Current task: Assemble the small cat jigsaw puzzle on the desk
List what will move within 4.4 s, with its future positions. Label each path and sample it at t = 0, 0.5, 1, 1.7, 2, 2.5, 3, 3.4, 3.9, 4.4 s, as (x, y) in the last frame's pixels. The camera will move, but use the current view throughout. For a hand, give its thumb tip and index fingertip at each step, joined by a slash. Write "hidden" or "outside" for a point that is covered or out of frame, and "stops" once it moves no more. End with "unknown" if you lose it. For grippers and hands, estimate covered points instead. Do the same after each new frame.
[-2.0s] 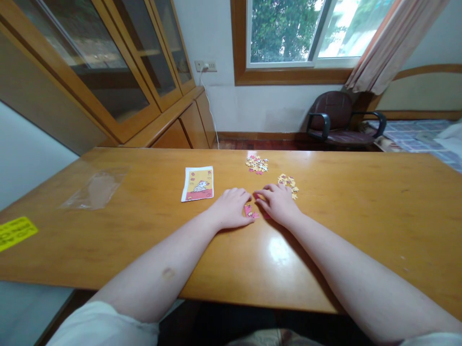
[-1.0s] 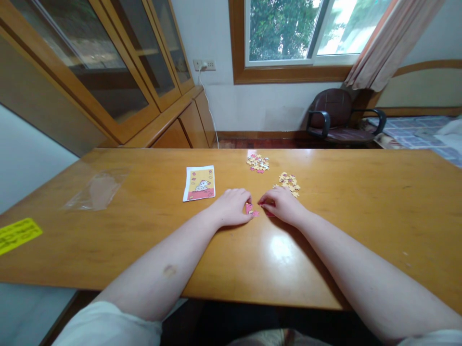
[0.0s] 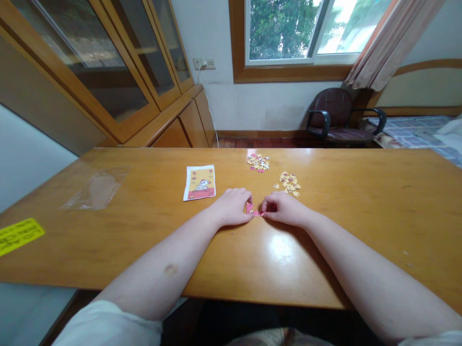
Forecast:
pink assembled puzzle section: (253, 211) (257, 213) (257, 212) (270, 223) stops
left hand: (253, 213)/(250, 205) (253, 214)/(250, 206) (253, 214)/(250, 205) (263, 224)/(271, 220) (276, 243)/(282, 214) (282, 246)/(290, 218) (263, 183)/(268, 181) (271, 192)/(279, 190) (266, 185)/(272, 185) (266, 184)/(271, 185)
right hand: (267, 215)/(264, 214) (274, 214)/(271, 212) (268, 216)/(266, 217) (291, 176)/(291, 182) (296, 173)/(295, 178) (295, 172)/(292, 177) (300, 172)/(295, 176) (294, 178)/(292, 179) (292, 190)/(292, 188) (293, 181)/(293, 181)

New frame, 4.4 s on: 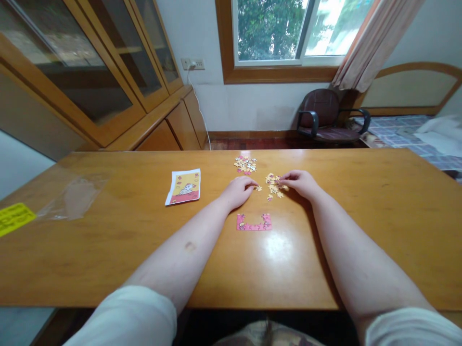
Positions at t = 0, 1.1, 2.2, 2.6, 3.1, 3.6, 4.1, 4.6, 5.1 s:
yellow puzzle piece: (258, 188) (258, 188) (251, 183) (252, 185) (254, 186) (253, 187) hidden hidden hidden
right hand: (278, 183)/(279, 183) (283, 176)/(277, 177) (261, 189)/(260, 190) (265, 182)/(263, 185) (264, 189)/(257, 190) (265, 190)/(256, 191) (277, 179)/(276, 180) (283, 189)/(277, 189) (281, 179)/(276, 175)

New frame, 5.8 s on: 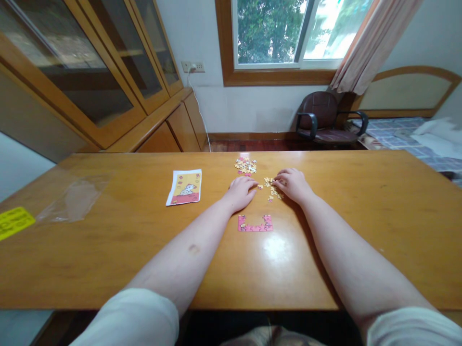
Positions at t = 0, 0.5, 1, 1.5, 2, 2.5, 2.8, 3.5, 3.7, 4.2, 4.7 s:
left hand: (255, 191)/(259, 186) (254, 189)/(258, 187) (251, 191)/(257, 196) (248, 189)/(254, 192) (258, 196)/(257, 194) (258, 195)/(258, 195) (257, 193)/(259, 192) stops
right hand: (273, 183)/(274, 183) (260, 191)/(267, 192) (265, 196)/(261, 197) (262, 197)/(259, 197) (265, 196)/(264, 197) (263, 196)/(263, 196) (265, 192)/(263, 193) (264, 195)/(263, 194) (264, 194)/(263, 194) (263, 190)/(263, 190) (265, 191)/(263, 191)

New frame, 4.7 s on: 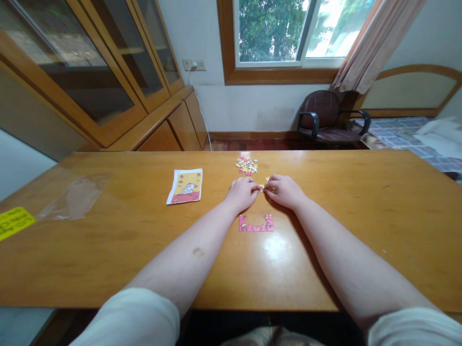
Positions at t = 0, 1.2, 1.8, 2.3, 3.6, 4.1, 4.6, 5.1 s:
left hand: (258, 190)/(260, 191) (256, 191)/(262, 190) (254, 189)/(260, 188) (253, 188)/(258, 187) (254, 187)/(253, 179) (253, 188)/(256, 184) (246, 187)/(253, 185) (244, 188)/(244, 187)
right hand: (266, 190)/(264, 191) (290, 172)/(285, 174) (280, 179)/(273, 180) (279, 182)/(271, 184) (271, 178)/(269, 184) (262, 187)/(258, 186) (261, 190)/(261, 188) (264, 190)/(265, 188)

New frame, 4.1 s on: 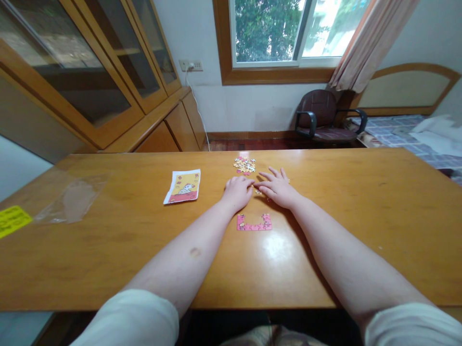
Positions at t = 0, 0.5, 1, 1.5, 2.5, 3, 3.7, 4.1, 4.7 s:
left hand: (251, 187)/(254, 183) (244, 186)/(251, 185) (242, 187)/(242, 186) (238, 187)/(239, 186) (254, 196)/(263, 188) (254, 196)/(263, 188) (255, 196)/(264, 188) (256, 195)/(264, 189) (240, 184)/(249, 181)
right hand: (260, 187)/(256, 186) (259, 190)/(259, 187) (262, 190)/(263, 187) (263, 189)/(264, 187) (288, 185)/(290, 188) (293, 181)/(287, 179) (282, 187)/(278, 184) (273, 190)/(272, 187) (269, 194)/(264, 191)

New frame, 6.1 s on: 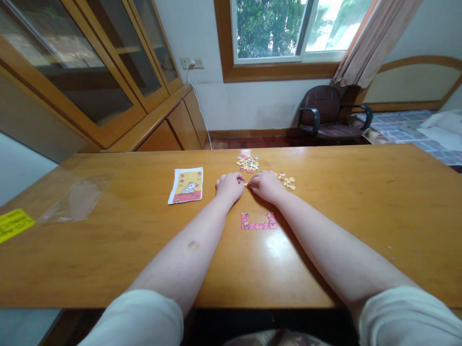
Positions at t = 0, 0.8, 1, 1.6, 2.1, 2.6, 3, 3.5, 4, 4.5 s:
yellow puzzle piece: hidden hidden hidden (291, 186) (290, 185) (281, 188) (273, 192) (272, 194) (269, 197) (269, 193)
left hand: (239, 182)/(243, 182) (240, 182)/(243, 182) (241, 181)/(243, 182) (244, 184)/(246, 184) (245, 181)/(247, 181) (253, 182)/(256, 183) (256, 185)/(259, 186) (258, 189)/(262, 188) (262, 192)/(267, 189) (262, 192)/(267, 189)
right hand: (250, 185)/(248, 188) (247, 187)/(249, 187) (261, 177)/(262, 178) (293, 188)/(291, 187) (296, 189)/(291, 187) (281, 191)/(281, 187) (274, 195)/(272, 191) (277, 197)/(273, 193) (269, 199)/(270, 199) (271, 193)/(271, 194)

